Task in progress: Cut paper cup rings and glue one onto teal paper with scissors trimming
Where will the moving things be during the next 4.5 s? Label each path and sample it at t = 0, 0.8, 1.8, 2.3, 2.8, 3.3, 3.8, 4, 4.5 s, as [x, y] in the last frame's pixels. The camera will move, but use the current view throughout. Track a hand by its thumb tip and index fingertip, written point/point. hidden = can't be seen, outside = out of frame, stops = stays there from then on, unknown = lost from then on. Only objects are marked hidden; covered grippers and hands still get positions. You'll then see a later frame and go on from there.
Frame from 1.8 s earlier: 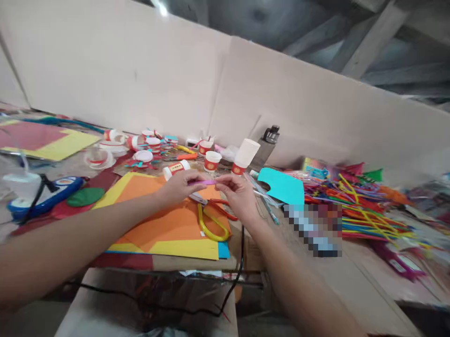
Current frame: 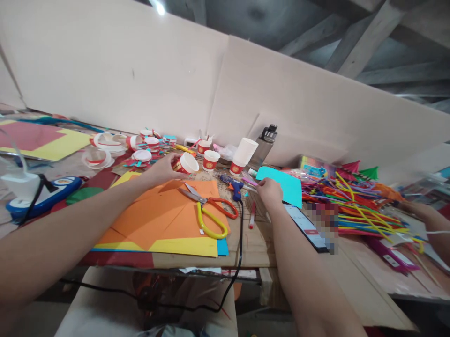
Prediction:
red and white paper cup: [185, 165] [183, 159] [181, 146] [185, 142] [192, 146] stops
yellow and red handled scissors: [210, 208] [207, 209] [225, 182] [215, 190] stops
left hand: [190, 176]/[185, 158] [182, 153]/[186, 159] [179, 149]/[177, 150] [182, 146]/[181, 145] [191, 156]/[186, 146] [191, 156]/[188, 146] [186, 151]/[186, 150] stops
right hand: [259, 187]/[257, 185] [207, 217]/[209, 207] [220, 194]/[215, 181] [210, 196]/[203, 178] [208, 196]/[206, 191] [210, 194]/[204, 190] [209, 194]/[204, 191] [208, 197]/[204, 192] [207, 196]/[207, 196]

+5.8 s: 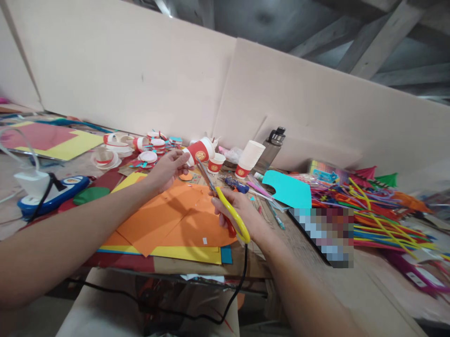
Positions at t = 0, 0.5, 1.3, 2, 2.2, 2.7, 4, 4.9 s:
red and white paper cup: [199, 152] [200, 151] [200, 149] [201, 150] [200, 150] [203, 157] [205, 158] [210, 161]
left hand: [192, 153]/[189, 158] [194, 161]/[191, 149] [195, 162]/[191, 148] [195, 161]/[191, 146] [195, 161]/[191, 148] [195, 158]/[193, 161] [195, 157]/[195, 161] [200, 163]/[197, 164]

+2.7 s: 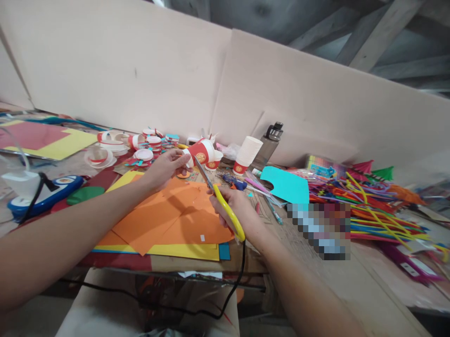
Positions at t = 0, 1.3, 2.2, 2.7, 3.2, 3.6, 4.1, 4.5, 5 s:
red and white paper cup: [200, 154] [202, 154] [206, 158] [205, 159] stops
left hand: [191, 155]/[189, 158] [191, 153]/[191, 158] [196, 160]/[193, 161] [197, 163]/[194, 163] [199, 164]/[195, 163] [199, 168]/[197, 164] [197, 162]/[200, 165] [201, 167]/[202, 165] [201, 170]/[203, 159]

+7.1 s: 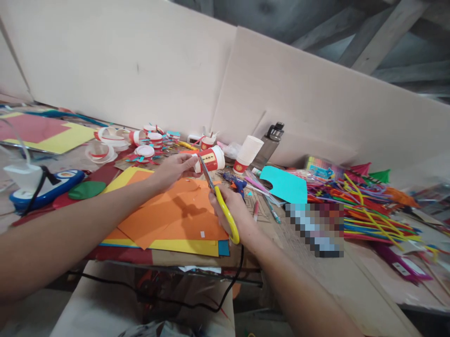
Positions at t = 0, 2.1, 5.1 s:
left hand: [199, 157]/[204, 160] [203, 165]/[205, 158] [202, 166]/[203, 155]

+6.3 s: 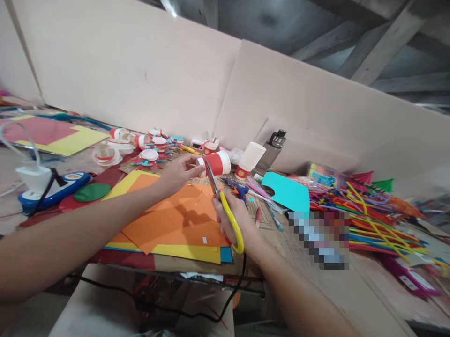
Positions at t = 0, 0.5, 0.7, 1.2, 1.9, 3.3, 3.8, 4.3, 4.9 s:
red and white paper cup: [214, 164] [214, 165] [214, 165] [214, 163] [214, 163] [215, 165] [214, 163] [203, 168] [202, 162]
left hand: [206, 167]/[206, 163] [205, 172]/[206, 162] [205, 171]/[206, 162] [206, 161]/[206, 165] [206, 165]/[207, 162] [208, 170]/[206, 161] [207, 171]/[205, 159] [208, 175]/[206, 160] [196, 159]/[202, 152]

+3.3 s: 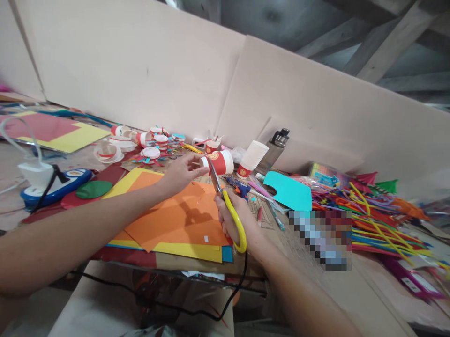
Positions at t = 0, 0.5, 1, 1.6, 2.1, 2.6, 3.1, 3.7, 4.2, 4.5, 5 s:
red and white paper cup: [218, 164] [217, 162] [205, 167] [204, 161] [206, 162] [209, 167] [208, 167] [208, 166] [209, 170] stops
left hand: [210, 169]/[209, 160] [210, 170]/[208, 157] [210, 174]/[209, 159] [198, 157]/[205, 151] [206, 169]/[207, 154] [211, 179]/[209, 159] [211, 178]/[210, 160] [210, 177]/[210, 159] [210, 179]/[211, 161] [208, 175]/[210, 160] [205, 171]/[210, 162]

